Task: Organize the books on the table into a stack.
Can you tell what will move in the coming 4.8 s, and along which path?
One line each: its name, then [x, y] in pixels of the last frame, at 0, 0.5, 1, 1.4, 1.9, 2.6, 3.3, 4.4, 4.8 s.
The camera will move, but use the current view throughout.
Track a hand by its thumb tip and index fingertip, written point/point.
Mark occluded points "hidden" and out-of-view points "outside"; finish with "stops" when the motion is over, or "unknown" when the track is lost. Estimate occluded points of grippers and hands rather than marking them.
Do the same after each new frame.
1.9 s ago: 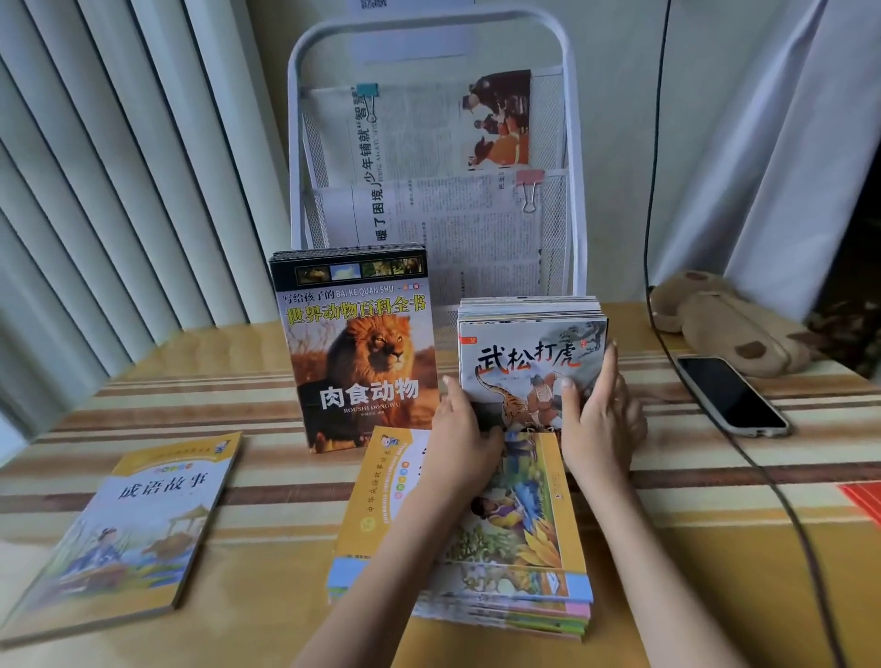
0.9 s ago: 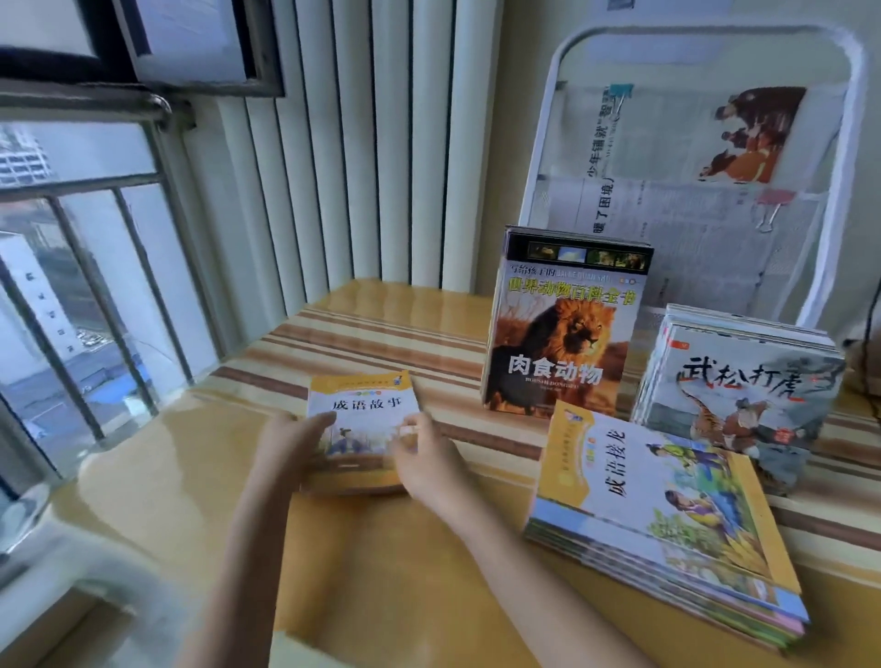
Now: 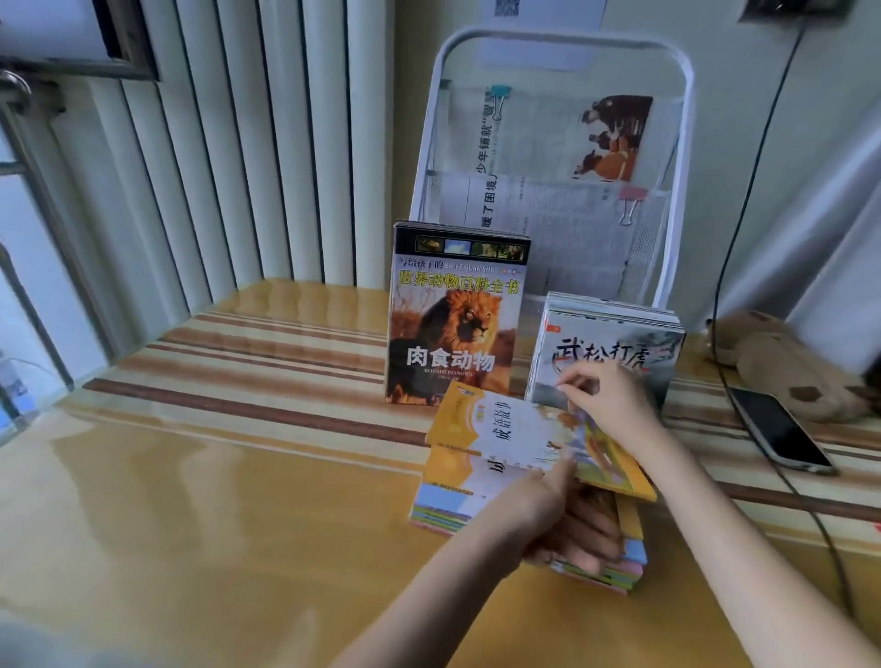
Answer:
yellow idiom storybook (成语故事): [537, 438] [522, 460] [527, 478] [545, 488] [549, 505] [478, 411] [436, 439] [253, 462] [205, 473]
stack of yellow storybooks: [482, 503] [482, 503] [533, 540] [541, 545] [544, 558] [476, 411] [437, 420] [255, 469] [209, 488]
left hand: [574, 447]/[614, 534] [561, 540]/[568, 583] [494, 523]/[424, 434] [509, 532]/[450, 429] [501, 538]/[449, 446] [461, 389]/[408, 352] [366, 327]/[383, 306] [270, 385]/[256, 388] [225, 405]/[196, 430]
right hand: [556, 389]/[554, 388] [516, 408]/[531, 416] [502, 413]/[548, 440] [495, 420]/[533, 437] [504, 444]/[537, 447] [508, 402]/[514, 379] [490, 375]/[488, 355] [302, 385]/[337, 445] [253, 399]/[287, 430]

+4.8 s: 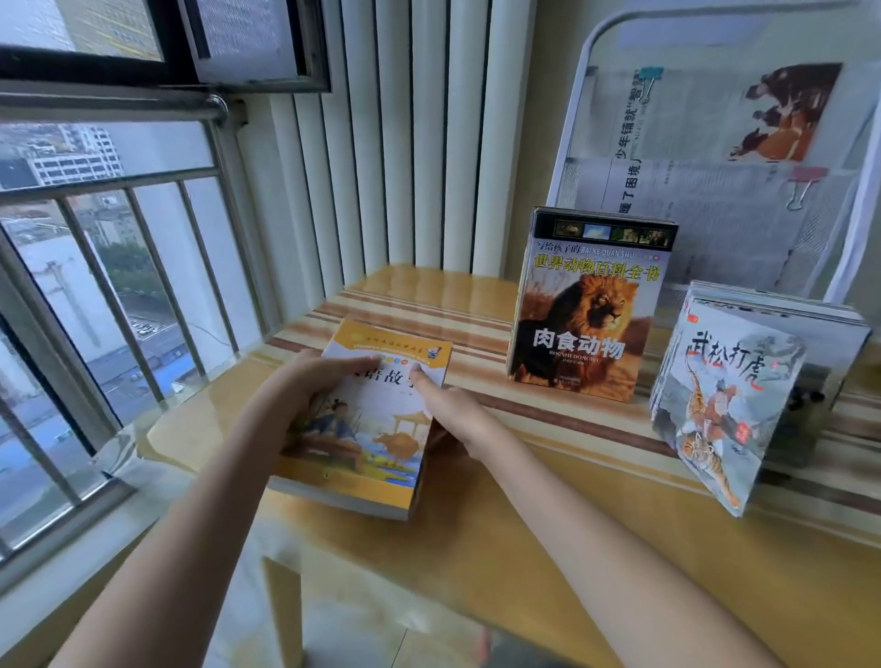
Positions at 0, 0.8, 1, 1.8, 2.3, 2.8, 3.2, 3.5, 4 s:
stack of lion-cover animal books: [589, 306] [589, 306] [589, 306] [588, 302] [596, 314] [584, 379] [558, 474] [550, 474] [550, 474]
left hand: [390, 361]/[359, 381] [428, 355]/[388, 312] [528, 312]/[479, 281] [564, 295]/[542, 286] [556, 309]/[528, 294] [549, 365]/[517, 342] [528, 424]/[493, 447] [526, 394]/[524, 366] [741, 355]/[690, 330]
right hand: [411, 358]/[426, 392] [511, 341]/[519, 358] [596, 321]/[629, 309] [611, 316]/[626, 339] [616, 340]/[631, 356] [637, 383]/[633, 406] [599, 439]/[639, 494] [654, 412]/[697, 464] [792, 372]/[802, 376]

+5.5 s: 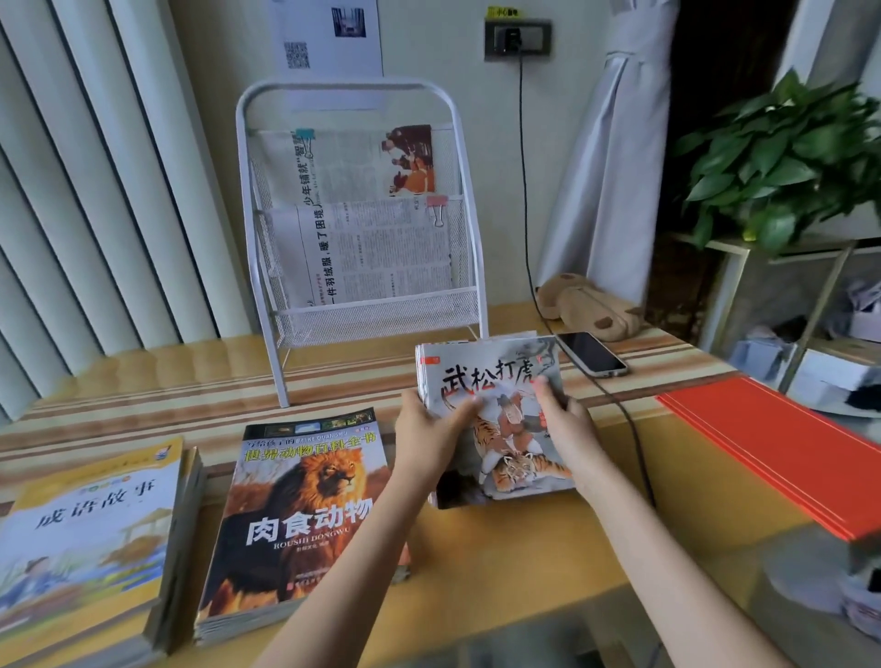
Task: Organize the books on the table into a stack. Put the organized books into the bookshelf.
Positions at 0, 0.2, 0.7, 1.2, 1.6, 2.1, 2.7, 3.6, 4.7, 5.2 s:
stack of tiger-cover picture books (武松打虎): [498, 424] [511, 444] [518, 457] [523, 464] [523, 464] [523, 464] [523, 464] [525, 478] [523, 413] [465, 337]
left hand: [480, 398]/[448, 394] [488, 412]/[468, 423] [485, 418]/[470, 390] [350, 296]/[349, 296] [257, 217]/[249, 246] [229, 219]/[230, 246] [235, 227]/[229, 252] [476, 433]/[459, 434] [491, 414]/[463, 355] [431, 322]/[406, 304]
right hand: [536, 375]/[537, 396] [534, 392]/[547, 434] [515, 413]/[556, 371] [469, 324]/[487, 301] [468, 227]/[478, 252] [476, 222]/[482, 257] [485, 233]/[491, 264] [546, 414]/[567, 452] [538, 377]/[550, 345] [476, 301]/[491, 284]

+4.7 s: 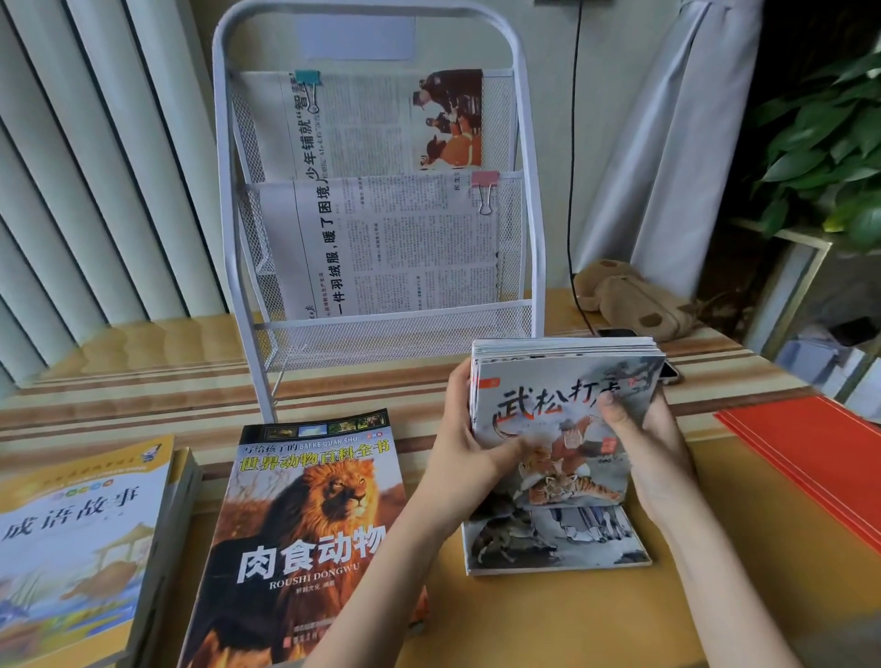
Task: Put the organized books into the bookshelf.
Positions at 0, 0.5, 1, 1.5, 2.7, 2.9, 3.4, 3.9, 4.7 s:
stack of tiger-cover picture books (武松打虎): [557, 424] [498, 335] [341, 92] [329, 154] [300, 143] stops
picture books with robed man and wolf cover (东郭先生和狼): [553, 530] [553, 530] [553, 530] [553, 530] [553, 530] [535, 493] [545, 497] [385, 244] [437, 128]
left hand: [532, 440]/[500, 366] [466, 326]/[435, 301] [311, 70]/[266, 53] [312, 155]/[243, 48] [372, 267]/[333, 219] [470, 435]/[445, 422] [511, 430]/[501, 434] [403, 217]/[375, 193] [421, 130]/[379, 87]
right hand: [600, 408]/[606, 357] [523, 303]/[541, 280] [340, 44]/[372, 54] [347, 162]/[364, 170] [550, 345]/[550, 312] [572, 424]/[604, 406] [565, 444]/[587, 423] [417, 211]/[409, 144] [437, 114]/[431, 95]

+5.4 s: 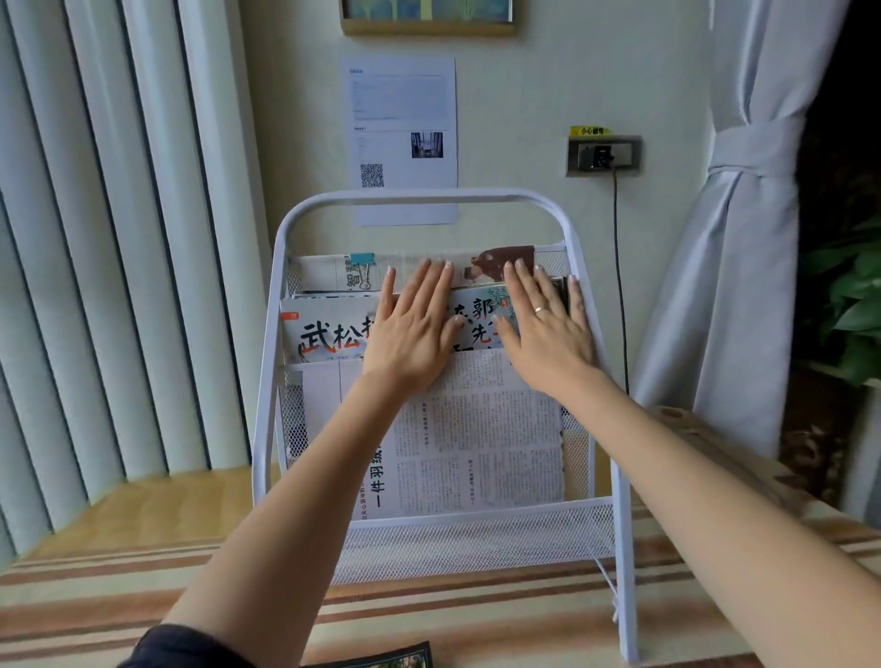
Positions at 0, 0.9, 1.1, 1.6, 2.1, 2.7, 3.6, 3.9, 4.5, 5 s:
stack of lion-cover animal books: [392, 658] [392, 658] [392, 658] outside outside [413, 418] [358, 442] [359, 441] [353, 457] [348, 455]
left hand: [458, 314]/[444, 266] [383, 622]/[375, 552] outside/[303, 643] outside [307, 596]/[277, 555] [356, 382]/[304, 356] [318, 399]/[248, 356] [312, 404]/[245, 374] [303, 425]/[253, 406] outside
right hand: [498, 311]/[512, 262] outside/[388, 605] outside/[389, 640] outside/[435, 644] [464, 600]/[458, 598] [468, 385]/[479, 372] [401, 441]/[446, 438] [426, 465]/[458, 457] [453, 495]/[466, 484] outside

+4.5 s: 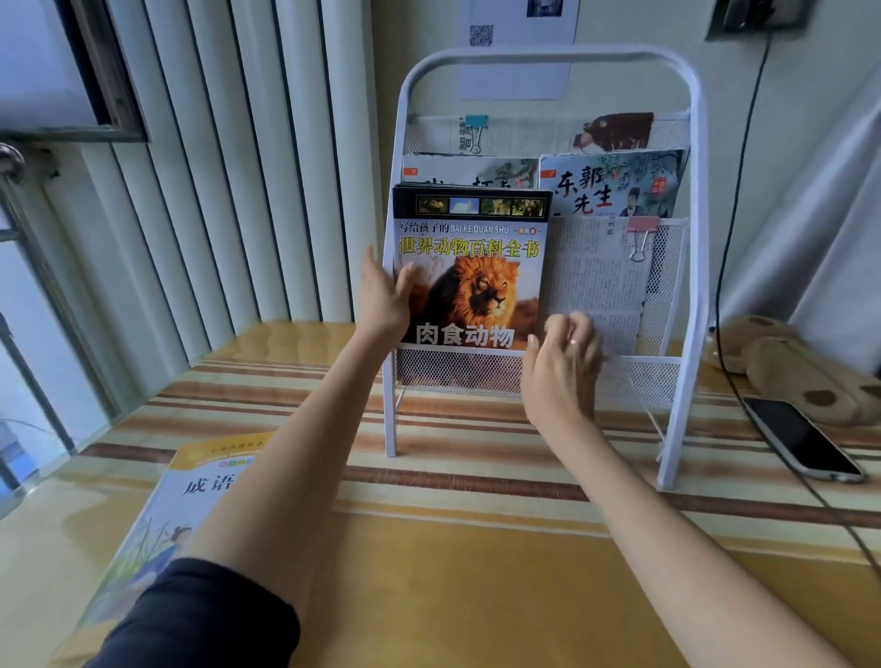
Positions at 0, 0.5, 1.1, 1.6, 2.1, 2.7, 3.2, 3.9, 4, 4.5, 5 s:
yellow idiom storybook (成语故事): [158, 523] [228, 522] [224, 531] [438, 441] [475, 464] [649, 255] [619, 257] [606, 261] [605, 258] [614, 307] [613, 310]
stack of yellow storybooks: [158, 534] [230, 556] [229, 552] [439, 432] [474, 449] [643, 249] [619, 257] [606, 261] [605, 261] [614, 307] [613, 310]
left hand: [420, 267]/[378, 251] [217, 459]/[175, 474] [229, 454]/[241, 484] [409, 395]/[380, 352] [466, 476]/[434, 419] [635, 251]/[555, 224] [600, 270]/[533, 212] [603, 337]/[545, 245] [603, 338]/[547, 246] [574, 371]/[555, 310] [392, 310]/[382, 345]
right hand: [537, 339]/[548, 334] [285, 526]/[303, 509] [270, 530]/[322, 502] [459, 454]/[470, 390] [484, 451]/[505, 409] [654, 230]/[684, 197] [648, 229]/[757, 141] [615, 343]/[598, 294] [614, 344]/[597, 295] [648, 347]/[664, 298] [681, 332]/[682, 377]

